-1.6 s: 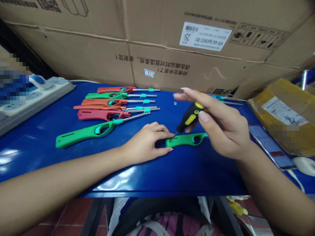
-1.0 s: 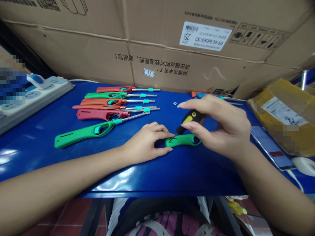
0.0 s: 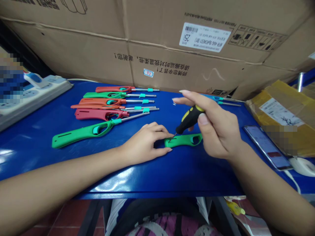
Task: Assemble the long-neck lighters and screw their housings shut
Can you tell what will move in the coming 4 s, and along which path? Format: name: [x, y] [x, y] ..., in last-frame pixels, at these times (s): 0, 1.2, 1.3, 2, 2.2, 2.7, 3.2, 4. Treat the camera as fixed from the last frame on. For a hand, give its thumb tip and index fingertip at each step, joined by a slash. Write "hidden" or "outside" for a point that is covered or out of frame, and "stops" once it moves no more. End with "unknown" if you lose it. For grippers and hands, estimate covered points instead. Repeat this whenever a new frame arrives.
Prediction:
black and yellow screwdriver: [188, 119] [187, 122] [186, 121] [189, 117] [190, 122] [193, 126] [189, 122] [187, 124]
right hand: [197, 118]/[181, 95] [193, 122]/[180, 103] [190, 124]/[179, 106] [194, 119]/[184, 95] [184, 128]/[181, 112] [188, 127]/[182, 114] [196, 121]/[181, 101] [197, 124]/[178, 105]

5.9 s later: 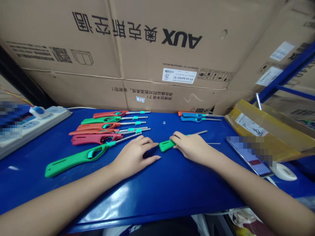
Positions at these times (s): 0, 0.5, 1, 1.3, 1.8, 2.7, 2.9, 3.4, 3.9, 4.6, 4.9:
black and yellow screwdriver: [211, 144] [211, 144] [211, 144] [211, 144] [211, 144] [185, 131] [194, 133] stops
green long-neck lighter: [172, 144] [189, 119] [190, 116] [191, 116] [191, 116] [196, 118] stops
green long-neck lighter body: [77, 159] [77, 159] [77, 159] [77, 159] [77, 159] [73, 161] [78, 158] [153, 157] [162, 157] stops
left hand: [159, 158]/[160, 145] [157, 156]/[160, 148] [156, 155]/[159, 149] [156, 155]/[159, 149] [155, 155]/[159, 150] [122, 142]/[125, 140] [126, 145]/[131, 144] [151, 162]/[158, 145] [147, 163]/[152, 157] [147, 162]/[150, 155] [151, 161]/[154, 154]
right hand: [176, 144]/[173, 141] [191, 123]/[191, 118] [193, 119]/[192, 114] [194, 118]/[191, 114] [192, 119]/[190, 112] [189, 137]/[180, 131] [187, 142]/[177, 132] [192, 151]/[191, 153] [184, 157]/[184, 155] [193, 157]/[189, 146] [176, 163]/[172, 153]

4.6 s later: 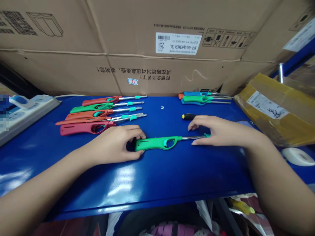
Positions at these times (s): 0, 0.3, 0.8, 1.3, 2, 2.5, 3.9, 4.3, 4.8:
green long-neck lighter body: [157, 143] [158, 143] [161, 142] [159, 139] [160, 138] stops
left hand: [141, 151]/[145, 143] [146, 150]/[149, 142] [149, 148]/[153, 138] [150, 145]/[154, 132] [149, 141]/[156, 132] [149, 140]/[154, 133] [149, 132]/[150, 132] [151, 133]/[152, 134] [152, 131]/[153, 134]
right hand: [193, 144]/[189, 132] [173, 151]/[169, 140] [175, 151]/[172, 140] [175, 146]/[170, 141] [175, 148]/[170, 148] [175, 146]/[172, 150] [174, 137]/[171, 136] [172, 136]/[171, 140] [174, 137]/[171, 139]

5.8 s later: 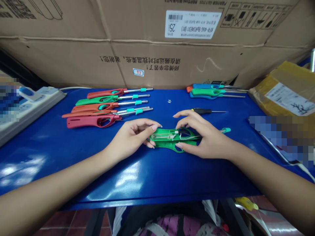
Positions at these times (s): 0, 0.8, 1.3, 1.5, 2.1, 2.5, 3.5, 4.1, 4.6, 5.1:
green long-neck lighter body: [169, 134] [171, 134] [170, 134] [167, 143] [173, 149] [171, 149] [173, 146] [176, 145] stops
green lighter housing half: [170, 146] [167, 151] [167, 151] [167, 151] [167, 134] [164, 131] [165, 119] stops
clear lighter gas tank: [162, 137] [160, 134] [158, 128] [156, 122] [157, 126] [152, 116] [160, 136] [160, 139] [161, 139] [168, 140]
turquoise lighter trigger: [167, 154] [167, 154] [167, 154] [167, 154] [178, 135] [174, 129] [182, 131] stops
metal lighter neck with wired igniter: hidden hidden hidden hidden hidden hidden [204, 137] [193, 131] [185, 131] [187, 128]
left hand: [162, 127]/[161, 128] [160, 137]/[161, 133] [158, 132]/[160, 129] [157, 128]/[159, 127] [158, 133]/[157, 132] [152, 122]/[151, 115] [160, 140]/[163, 132] [160, 146]/[163, 138] [157, 136]/[161, 127] [165, 160]/[172, 145]
right hand: [181, 144]/[178, 132] [177, 140]/[174, 130] [178, 140]/[175, 131] [179, 149]/[173, 139] [185, 154]/[181, 142] [180, 136]/[176, 129] [189, 139]/[189, 136] [195, 131]/[197, 132] [188, 129]/[179, 130] [190, 128]/[182, 127]

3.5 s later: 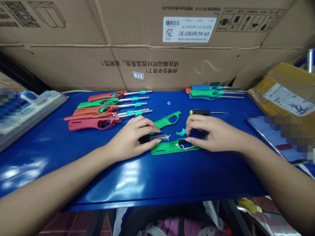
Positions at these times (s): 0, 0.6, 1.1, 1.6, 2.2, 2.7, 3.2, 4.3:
clear lighter gas tank: [159, 138] [159, 141] [160, 141] [166, 142] [165, 137] [163, 133] [164, 130] [159, 117]
turquoise lighter trigger: [181, 132] [181, 132] [181, 132] [181, 132] hidden hidden hidden [187, 122]
metal lighter neck with wired igniter: [203, 138] [192, 132] [184, 132] [186, 129] [187, 133] [185, 133] [182, 129] [189, 133]
left hand: [159, 142]/[162, 133] [159, 147]/[162, 139] [156, 137]/[160, 129] [164, 161]/[171, 146] [161, 158]/[172, 137] [159, 151]/[168, 139] [157, 146]/[166, 136] [162, 154]/[167, 141]
right hand: [188, 140]/[188, 137] [194, 132]/[196, 133] [187, 130]/[179, 131] [189, 129]/[181, 129] [185, 134]/[180, 135] [187, 132]/[181, 135] [185, 137]/[176, 132] [187, 124]/[185, 124]

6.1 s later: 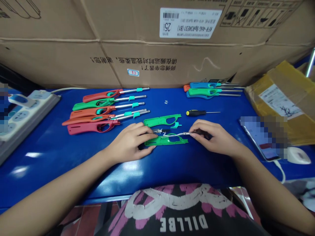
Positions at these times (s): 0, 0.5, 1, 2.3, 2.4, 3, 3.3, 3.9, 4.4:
turquoise lighter trigger: [176, 125] [176, 125] [176, 125] [181, 123] [185, 120] [179, 129] [174, 128] stops
metal lighter neck with wired igniter: [187, 134] [187, 138] [188, 137] [189, 139] stops
left hand: [155, 146]/[159, 138] [154, 145]/[157, 137] [154, 145]/[157, 137] [160, 141]/[161, 140] [160, 141]/[161, 140] [159, 142]/[165, 137] [159, 142]/[167, 135] [160, 142]/[166, 137] [161, 143]/[166, 137]
right hand: [192, 135]/[190, 135] [190, 138]/[190, 139] [191, 140]/[193, 140] [182, 126]/[182, 124] [184, 123]/[182, 117] [180, 129]/[182, 128] [184, 130]/[182, 132] [190, 143]/[193, 142] [184, 131]/[181, 127]

